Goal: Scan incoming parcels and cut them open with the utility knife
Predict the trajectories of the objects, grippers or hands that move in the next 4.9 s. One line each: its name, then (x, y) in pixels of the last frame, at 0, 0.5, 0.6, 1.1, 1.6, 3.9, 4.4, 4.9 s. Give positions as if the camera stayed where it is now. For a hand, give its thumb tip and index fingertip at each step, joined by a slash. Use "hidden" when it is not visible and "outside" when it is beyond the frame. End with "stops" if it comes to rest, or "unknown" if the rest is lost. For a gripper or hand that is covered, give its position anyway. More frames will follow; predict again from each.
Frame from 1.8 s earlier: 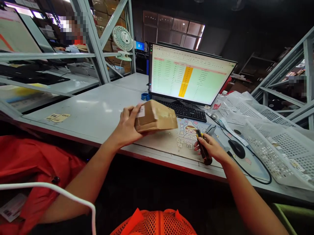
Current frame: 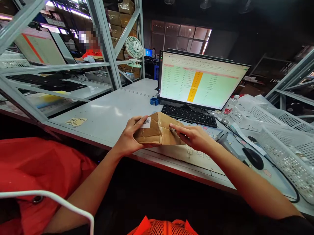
small brown cardboard parcel: (158, 130) (170, 134) (171, 134) (172, 133) (175, 132) hidden hidden hidden
black and yellow utility knife: (182, 135) (203, 142) (204, 139) hidden hidden (214, 146) stops
pink and pale blue product box: hidden hidden hidden hidden (177, 124) hidden hidden (170, 125)
left hand: (153, 143)/(148, 114) (155, 141)/(152, 123) (159, 139)/(149, 116) (172, 135)/(171, 128) (176, 127)/(171, 127) unknown
right hand: (180, 134)/(171, 125) (204, 145)/(200, 138) (203, 140)/(200, 133) (170, 125)/(169, 119) (169, 110)/(175, 117) unknown

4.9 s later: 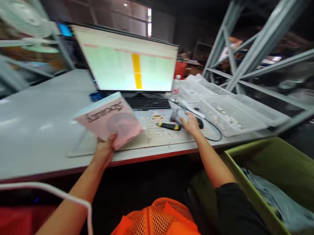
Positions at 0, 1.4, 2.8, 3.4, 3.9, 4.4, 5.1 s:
pink and pale blue product box: (111, 120) (131, 130) (122, 125) (282, 127) hidden hidden hidden
grey barcode scanner: (179, 117) (172, 112) hidden (177, 118) stops
left hand: (119, 129)/(115, 124) (110, 135)/(116, 128) (113, 137)/(101, 123) unknown
right hand: (181, 118)/(184, 113) (172, 120)/(175, 117) (132, 107)/(130, 95) (308, 154)/(299, 145) (230, 128)/(229, 126) (192, 123)/(193, 118) (191, 123)/(193, 119)

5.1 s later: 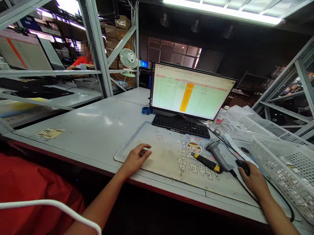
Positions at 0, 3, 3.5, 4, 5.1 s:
grey barcode scanner: (218, 155) (218, 155) (218, 155) (217, 149) (213, 174)
larger taped brown cardboard parcel: hidden hidden hidden (102, 123) (165, 150)

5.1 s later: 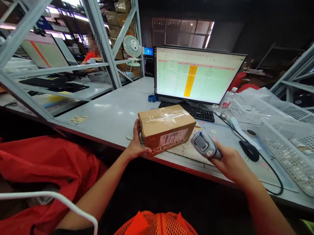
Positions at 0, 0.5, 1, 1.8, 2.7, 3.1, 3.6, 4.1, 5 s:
black and yellow utility knife: (207, 142) (207, 142) (207, 142) (202, 138) (199, 130) (203, 139) (205, 151) (208, 162) (191, 135)
grey barcode scanner: (206, 146) (220, 133) (222, 135) (225, 140) stops
larger taped brown cardboard parcel: (166, 129) (160, 129) (156, 130) (158, 129) (159, 130) (159, 131) (160, 136) (158, 136) (154, 135)
left hand: (150, 151)/(135, 117) (138, 140)/(134, 113) (135, 141)/(143, 125) (125, 129)/(139, 113) (143, 110)/(143, 109) (144, 111)/(145, 110) (147, 113)/(148, 112) unknown
right hand: (209, 155)/(207, 147) (217, 137)/(227, 133) (204, 117)/(203, 114) (201, 141)/(201, 134) (188, 117)/(191, 127) (191, 124)/(195, 134) (195, 133)/(196, 145) (202, 143)/(199, 152) (182, 129)/(181, 125)

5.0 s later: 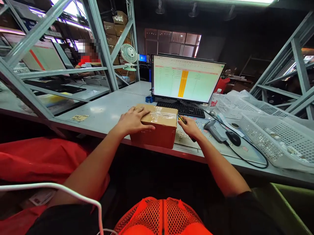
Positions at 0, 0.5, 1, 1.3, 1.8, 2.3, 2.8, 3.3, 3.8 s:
black and yellow utility knife: (185, 125) (185, 137) (185, 106) (136, 108) (195, 110) (193, 134) (196, 133) stops
left hand: (155, 127)/(149, 111) (154, 128)/(150, 111) (161, 126)/(155, 120) (161, 126)/(155, 122) (161, 127)/(156, 122) (152, 112)/(153, 107) (152, 112)/(151, 110) (154, 103)/(147, 109) (152, 102)/(146, 105)
right hand: (178, 121)/(177, 118) (177, 132)/(176, 131) (176, 109)/(171, 102) (140, 106)/(137, 107) (181, 117)/(177, 118) (193, 133)/(189, 129) (159, 128)/(155, 121) (161, 125)/(159, 115) (164, 147)/(156, 142)

